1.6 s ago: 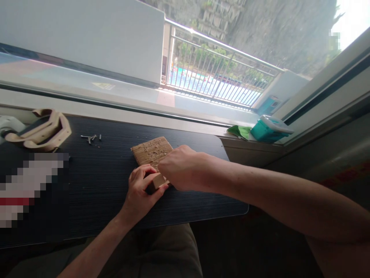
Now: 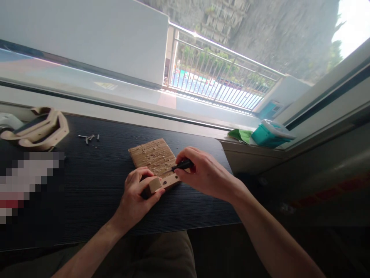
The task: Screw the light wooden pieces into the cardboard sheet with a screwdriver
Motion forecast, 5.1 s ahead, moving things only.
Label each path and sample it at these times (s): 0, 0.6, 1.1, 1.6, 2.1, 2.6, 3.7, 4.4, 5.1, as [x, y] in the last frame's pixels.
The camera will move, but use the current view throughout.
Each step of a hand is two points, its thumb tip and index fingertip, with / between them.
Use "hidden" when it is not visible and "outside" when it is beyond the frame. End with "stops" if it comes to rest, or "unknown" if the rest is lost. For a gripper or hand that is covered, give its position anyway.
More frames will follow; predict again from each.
black-handled screwdriver: [180, 165] [178, 173] [166, 174] [152, 190] [144, 210] [144, 201] [147, 214] [142, 213] [144, 213]
light wooden piece with holes: [164, 182] [162, 186] [158, 191] [151, 225] [146, 247] [145, 248] [150, 240] [149, 243] [149, 240]
left hand: [160, 188]/[159, 181] [160, 189]/[159, 182] [160, 191]/[157, 185] [149, 209]/[149, 202] [144, 227]/[143, 207] [142, 227]/[143, 207] [143, 221]/[144, 202] [145, 225]/[143, 201] [145, 222]/[142, 199]
right hand: [179, 171]/[177, 166] [171, 180]/[172, 176] [161, 181]/[163, 176] [144, 193]/[152, 186] [132, 219]/[138, 195] [134, 206]/[141, 188] [139, 220]/[140, 199] [133, 218]/[130, 195] [134, 220]/[137, 199]

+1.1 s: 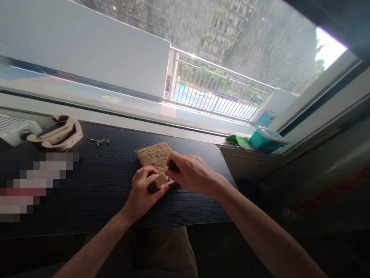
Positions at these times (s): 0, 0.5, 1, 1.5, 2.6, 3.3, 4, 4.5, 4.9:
black-handled screwdriver: [172, 166] [160, 178] [154, 192] [154, 187] [157, 196] [153, 195] [154, 195] [153, 204] [151, 203]
light wooden piece with holes: [165, 181] [160, 205] [156, 221] [155, 222] [159, 218] stops
left hand: [165, 185]/[163, 180] [155, 201]/[155, 194] [152, 215]/[150, 199] [149, 215]/[150, 200] [150, 211]/[150, 196] stops
right hand: [168, 172]/[169, 168] [154, 180]/[160, 175] [145, 198]/[149, 180] [146, 189]/[151, 176] [151, 198]/[151, 183] [146, 197]/[143, 180] [147, 199]/[148, 184] [148, 208]/[151, 192] [140, 202]/[150, 185]

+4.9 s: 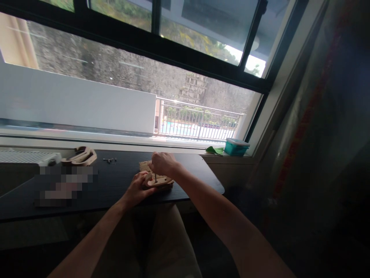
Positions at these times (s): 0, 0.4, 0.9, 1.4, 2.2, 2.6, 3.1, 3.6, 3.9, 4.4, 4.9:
left hand: [155, 188]/[152, 177] [154, 188]/[151, 177] [154, 188]/[152, 179] [154, 188]/[152, 178] [154, 188]/[152, 178] [154, 188]/[152, 178] [142, 190]/[142, 176] [46, 195]/[57, 189] [43, 195]/[57, 191] [39, 197]/[55, 194] [131, 188]/[135, 177]

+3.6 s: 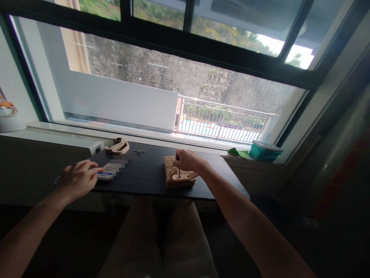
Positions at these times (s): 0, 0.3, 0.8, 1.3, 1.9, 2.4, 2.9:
left hand: [97, 173]/[103, 170] [95, 173]/[103, 172] [92, 174]/[102, 174] [159, 178]/[161, 169] [180, 178]/[177, 176] stops

